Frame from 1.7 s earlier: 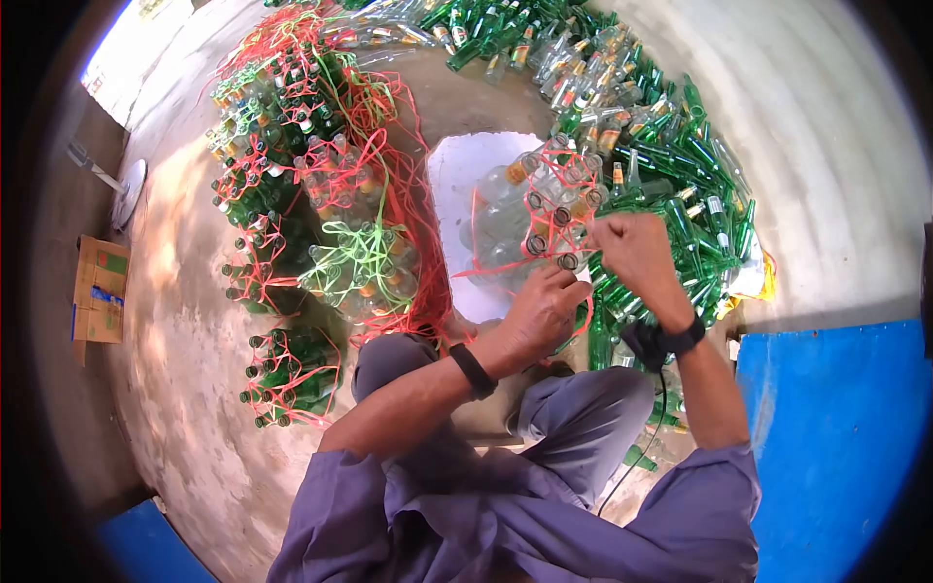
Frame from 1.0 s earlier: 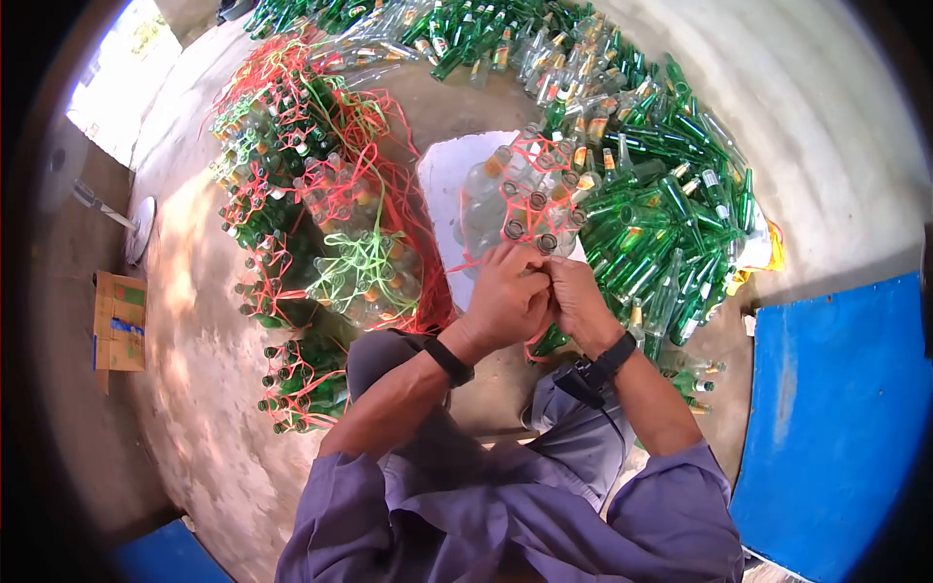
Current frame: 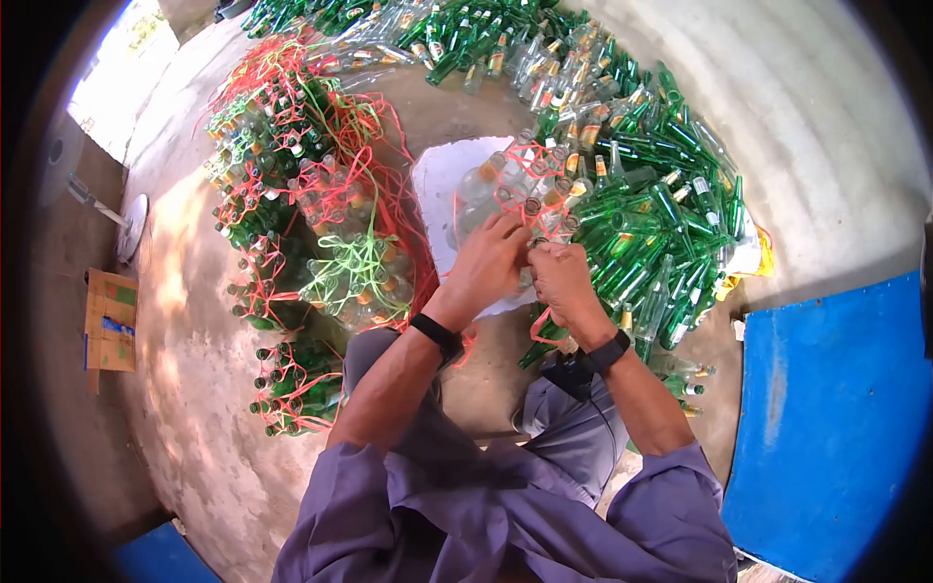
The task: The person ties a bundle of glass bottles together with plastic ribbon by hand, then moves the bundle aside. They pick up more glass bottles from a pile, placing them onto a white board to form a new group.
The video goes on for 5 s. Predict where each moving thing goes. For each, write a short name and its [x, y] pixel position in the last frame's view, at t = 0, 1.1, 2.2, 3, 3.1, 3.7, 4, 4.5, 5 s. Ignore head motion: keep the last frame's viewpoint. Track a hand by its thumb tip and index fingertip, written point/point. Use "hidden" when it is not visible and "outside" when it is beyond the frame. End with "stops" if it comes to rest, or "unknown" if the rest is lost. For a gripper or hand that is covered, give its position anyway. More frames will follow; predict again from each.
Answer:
red plastic tying ribbon: [534, 239] [559, 217] [534, 211] stops
left hand: [516, 255]/[530, 237] [524, 235]/[525, 224] [521, 225]/[523, 223] stops
right hand: [530, 252]/[533, 268] [580, 226]/[576, 240] [539, 215]/[548, 220] [535, 226]/[530, 209] [531, 226]/[529, 210] [534, 223]/[539, 199] [536, 221]/[541, 199] [534, 221]/[527, 206] [534, 224]/[533, 214]

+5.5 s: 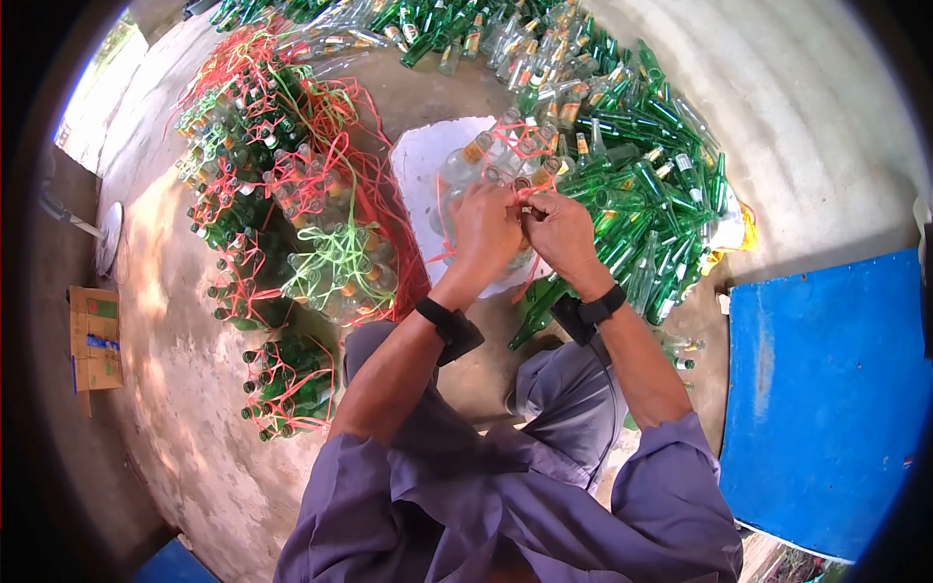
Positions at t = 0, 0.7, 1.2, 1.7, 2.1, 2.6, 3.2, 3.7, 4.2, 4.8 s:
right hand: [529, 213]/[523, 202] [517, 209]/[523, 206] [520, 205]/[523, 207] [523, 226]/[523, 222] [515, 239]/[517, 236] [486, 287]/[494, 293] [479, 297]/[486, 302] [490, 309]/[500, 312] [492, 307]/[511, 314] [490, 318]/[500, 316]

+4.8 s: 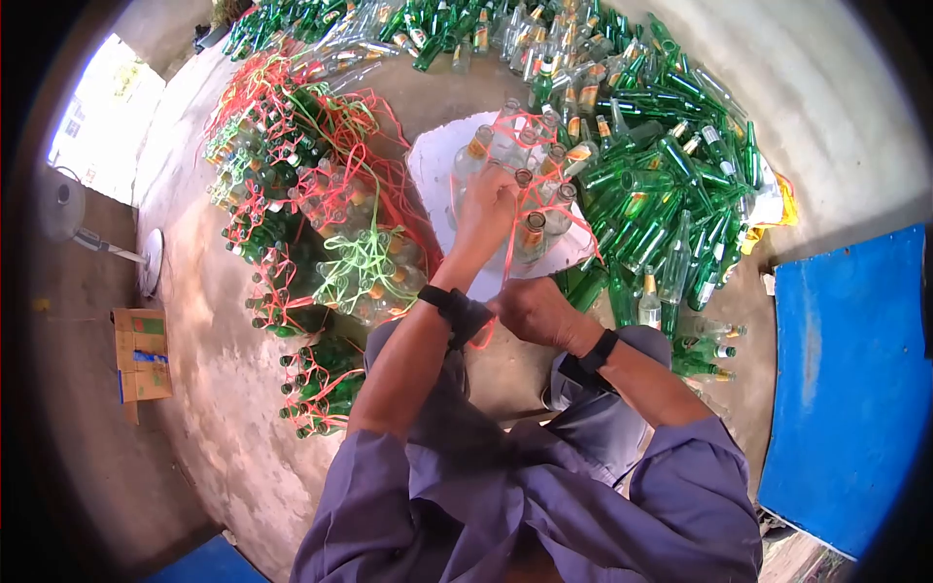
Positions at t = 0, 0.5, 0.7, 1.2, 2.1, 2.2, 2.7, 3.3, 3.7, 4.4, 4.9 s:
left hand: [508, 192]/[511, 191] [512, 190]/[514, 185] [502, 190]/[504, 183] [438, 269]/[441, 262] [431, 450]/[428, 446] [431, 453]/[428, 449] [415, 410]/[415, 404] [428, 350]/[419, 333] [451, 314]/[447, 304] [417, 325]/[421, 318] [434, 336]/[418, 315]
right hand: [500, 313]/[511, 310] [503, 320]/[499, 290] [505, 322]/[503, 288] [526, 289]/[524, 270] [572, 283]/[566, 282] [575, 280]/[569, 281] [576, 289]/[570, 283] [583, 292]/[576, 285] [575, 294]/[568, 285] [563, 307]/[556, 298] [556, 316]/[549, 305]

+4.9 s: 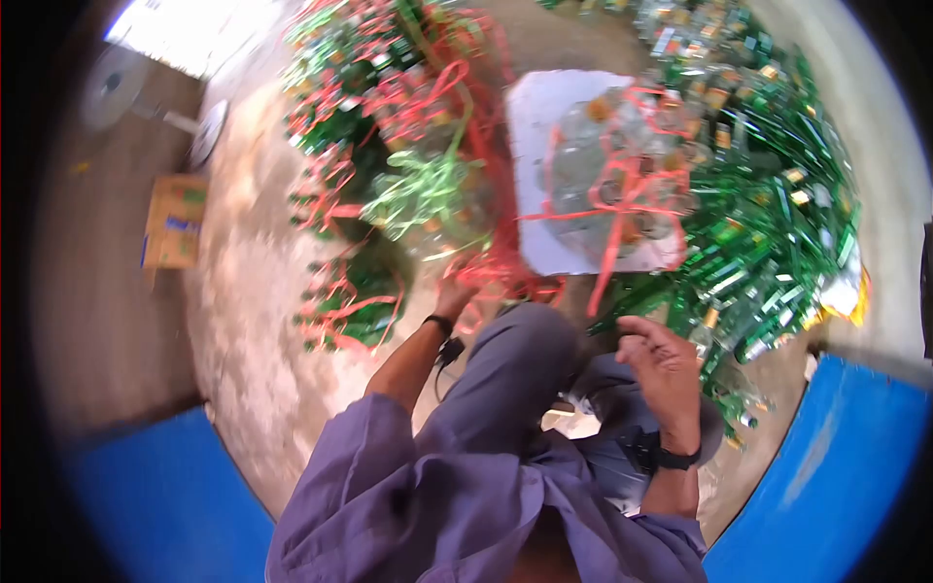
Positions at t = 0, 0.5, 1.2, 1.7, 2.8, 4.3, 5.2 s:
bundle of clear glass bottles: [615, 172] [615, 172] [615, 172] [619, 176] [606, 166] [592, 171] [503, 237]
red plastic tying ribbon: [622, 207] [622, 207] [622, 207] [627, 206] [612, 197] [596, 209] [491, 288]
left hand: [479, 288]/[469, 260] [481, 276]/[483, 272] [651, 155]/[668, 111] [665, 176]/[689, 131] [635, 188]/[659, 164] [619, 184]/[630, 167] [504, 268]/[525, 252]
right hand: [626, 342]/[622, 323] [618, 351]/[615, 332] [607, 357]/[605, 346] [607, 362]/[607, 344] [590, 367]/[594, 346] [591, 382]/[596, 369] [601, 389]/[601, 369]

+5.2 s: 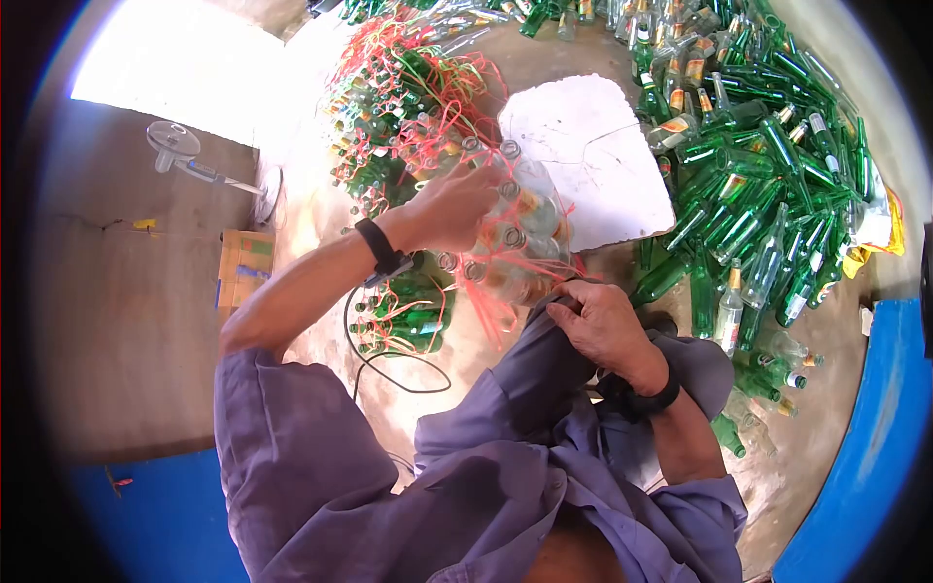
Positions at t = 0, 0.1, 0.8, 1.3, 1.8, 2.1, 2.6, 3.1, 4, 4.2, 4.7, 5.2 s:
bundle of clear glass bottles: [499, 226] [495, 237] [465, 287] [447, 331] [454, 349] [459, 360] [444, 376] [434, 383] [428, 390] [423, 389] [414, 406] [414, 406]
red plastic tying ribbon: [474, 254] [468, 267] [432, 325] [422, 365] [431, 378] [436, 390] [433, 401] [420, 411] [414, 387] [413, 388] [408, 408] [408, 408]
left hand: [468, 229]/[482, 214] [465, 238]/[479, 225] [426, 299]/[442, 283] [412, 349]/[425, 334] [426, 377]/[435, 358] [430, 387]/[440, 370] [424, 412]/[433, 398] [411, 419]/[418, 406] [424, 433]/[423, 410] [419, 434]/[418, 411] [429, 384]/[433, 377] [431, 305]/[439, 294]
right hand: [554, 309]/[556, 295] [552, 310]/[553, 296] [554, 300]/[559, 289] [549, 294]/[552, 284] [535, 287]/[537, 279] [529, 283]/[530, 274] [519, 273]/[517, 267] [532, 263]/[531, 261] [600, 265]/[594, 259] [727, 309]/[716, 291] [660, 425]/[658, 427] [622, 462]/[622, 449]

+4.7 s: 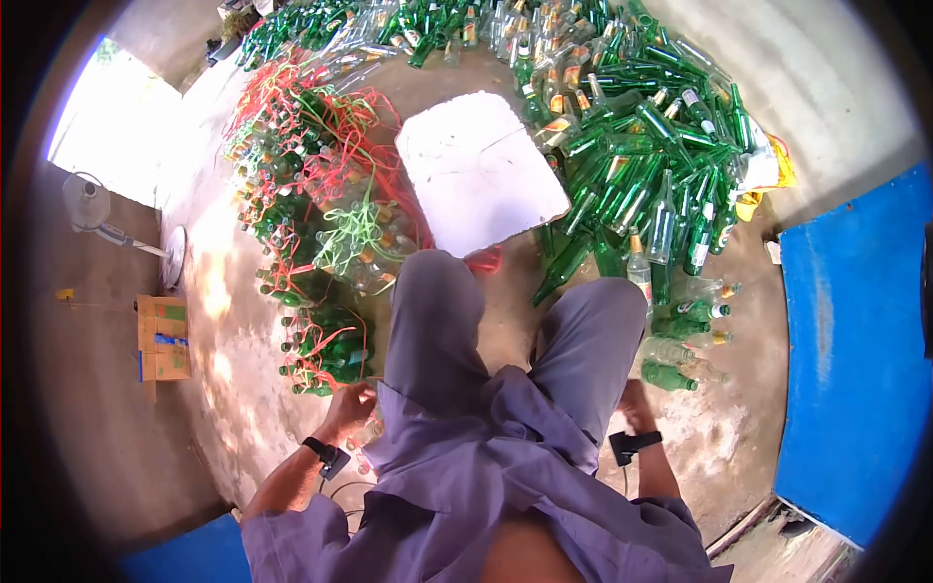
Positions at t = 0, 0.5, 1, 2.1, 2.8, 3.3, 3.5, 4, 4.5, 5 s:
small wooden stool: hidden hidden [519, 379] [503, 390] [503, 397] [517, 382] [524, 387] [525, 392] hidden hidden
left hand: [372, 404]/[374, 397] [366, 304]/[372, 292] [423, 282]/[425, 264] [441, 258]/[442, 245] [438, 248]/[436, 238] [440, 231]/[440, 224] [444, 239]/[447, 230] [458, 257]/[457, 247] [463, 267]/[465, 255] [457, 271]/[459, 258]
right hand: [606, 387]/[605, 390] [583, 430]/[578, 420] [565, 414]/[561, 408] [536, 405]/[533, 412] [522, 411]/[520, 420] [538, 395]/[537, 405] [549, 390]/[550, 400] [565, 382]/[566, 387] [588, 392]/[590, 390] [615, 402]/[612, 407]

